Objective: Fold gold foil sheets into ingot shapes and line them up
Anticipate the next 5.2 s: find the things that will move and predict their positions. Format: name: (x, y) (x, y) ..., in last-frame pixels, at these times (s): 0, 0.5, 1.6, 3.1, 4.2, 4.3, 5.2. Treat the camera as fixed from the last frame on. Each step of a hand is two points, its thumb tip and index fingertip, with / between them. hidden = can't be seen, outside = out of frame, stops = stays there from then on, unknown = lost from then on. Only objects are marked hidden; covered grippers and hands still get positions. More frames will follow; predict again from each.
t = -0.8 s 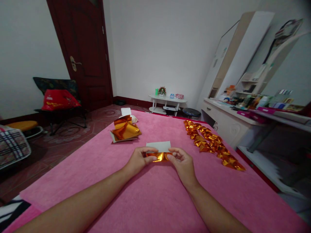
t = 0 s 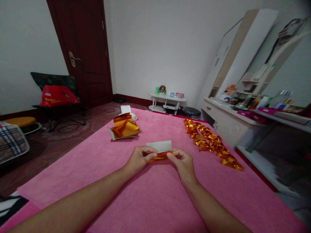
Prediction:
gold foil sheet with white backing: (159, 151) (162, 151) (164, 150) (161, 157) (164, 156) (164, 156) (167, 156)
left hand: (159, 155)/(158, 156) (158, 153)/(156, 156) (156, 153)/(155, 157) (151, 157)/(158, 157) (163, 166)/(170, 165) unknown
right hand: (169, 153)/(170, 158) (172, 152)/(175, 155) (174, 151)/(178, 155) (170, 157)/(173, 154) (172, 158)/(169, 160) (172, 158)/(168, 160) (170, 161)/(172, 156)

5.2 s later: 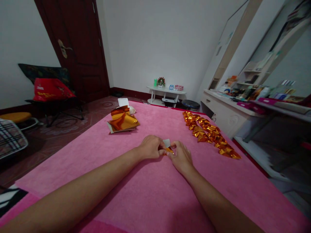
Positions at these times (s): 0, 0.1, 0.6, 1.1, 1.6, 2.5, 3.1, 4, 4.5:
gold foil sheet with white backing: (166, 147) (165, 147) (166, 146) (164, 147) (162, 142) (165, 139) (167, 138) (164, 133) (161, 134)
left hand: (162, 152)/(166, 152) (163, 154)/(167, 153) (159, 156)/(163, 158) (162, 159)/(166, 155) (161, 156)/(161, 134) (166, 140)/(165, 142) (161, 138)/(159, 146) (158, 136)/(156, 142) (157, 134)/(153, 146)
right hand: (169, 152)/(171, 147) (169, 151)/(171, 147) (153, 166)/(157, 144) (168, 151)/(170, 145) (169, 143)/(173, 144) (168, 140)/(167, 140) (178, 137)/(173, 140) (171, 138)/(172, 144) (172, 137)/(171, 141)

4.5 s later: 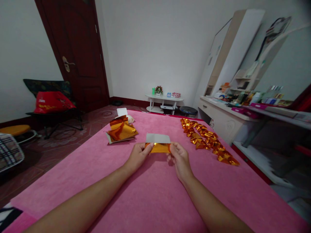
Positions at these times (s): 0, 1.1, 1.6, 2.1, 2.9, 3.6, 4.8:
gold foil sheet with white backing: (158, 144) (163, 150) (163, 157) (162, 157) (163, 156) stops
left hand: (154, 143)/(150, 155) (160, 148)/(153, 159) (154, 154)/(159, 151) (157, 166)/(164, 163) (161, 165)/(165, 167) (162, 167)/(165, 168) (162, 163)/(163, 165)
right hand: (169, 146)/(168, 150) (171, 146)/(169, 144) (167, 157)/(169, 152) (169, 163)/(166, 161) (172, 169)/(168, 172) (172, 167)/(167, 169) (175, 171)/(171, 171)

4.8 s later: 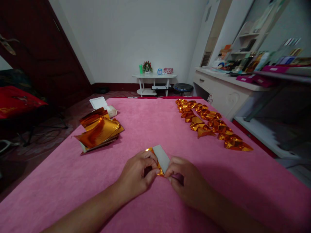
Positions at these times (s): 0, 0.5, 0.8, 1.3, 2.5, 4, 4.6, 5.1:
gold foil sheet with white backing: (158, 160) (160, 160) (160, 160) (159, 160) (159, 160) (151, 149) (155, 176) (147, 176)
left hand: (157, 170)/(158, 174) (158, 169)/(156, 173) (158, 169)/(156, 173) (158, 169)/(155, 173) (152, 167)/(153, 166) (138, 143)/(145, 152) (151, 156)/(149, 161) (145, 155)/(143, 160)
right hand: (175, 178)/(170, 182) (175, 181)/(176, 186) (174, 180)/(173, 185) (173, 181)/(168, 180) (171, 182)/(165, 184) (158, 141)/(160, 143) (148, 153)/(155, 159) (152, 156)/(157, 164)

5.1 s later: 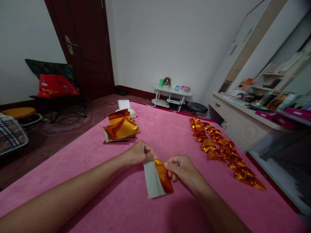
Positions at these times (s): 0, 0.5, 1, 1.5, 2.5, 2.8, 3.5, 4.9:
left hand: (161, 158)/(157, 163) (167, 163)/(167, 167) (162, 209)/(163, 200) (162, 194)/(164, 194) (156, 188)/(158, 189) (153, 189)/(156, 190) (149, 189)/(151, 193) (149, 199)/(157, 193)
right hand: (166, 162)/(168, 171) (175, 181)/(164, 177) (174, 185)/(163, 179) (170, 183)/(165, 186) (167, 194)/(161, 186) (166, 187)/(159, 187) (163, 186)/(161, 189) (161, 181)/(161, 187)

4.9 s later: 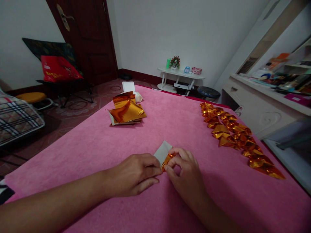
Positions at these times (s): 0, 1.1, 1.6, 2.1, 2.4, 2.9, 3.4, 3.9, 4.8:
right hand: (170, 165)/(170, 171) (170, 164)/(170, 171) (170, 166)/(169, 170) (169, 164)/(169, 169) (169, 164)/(170, 169) (174, 167)/(171, 165) (172, 165)/(171, 170) (173, 165)/(172, 168) (179, 167)/(176, 168)

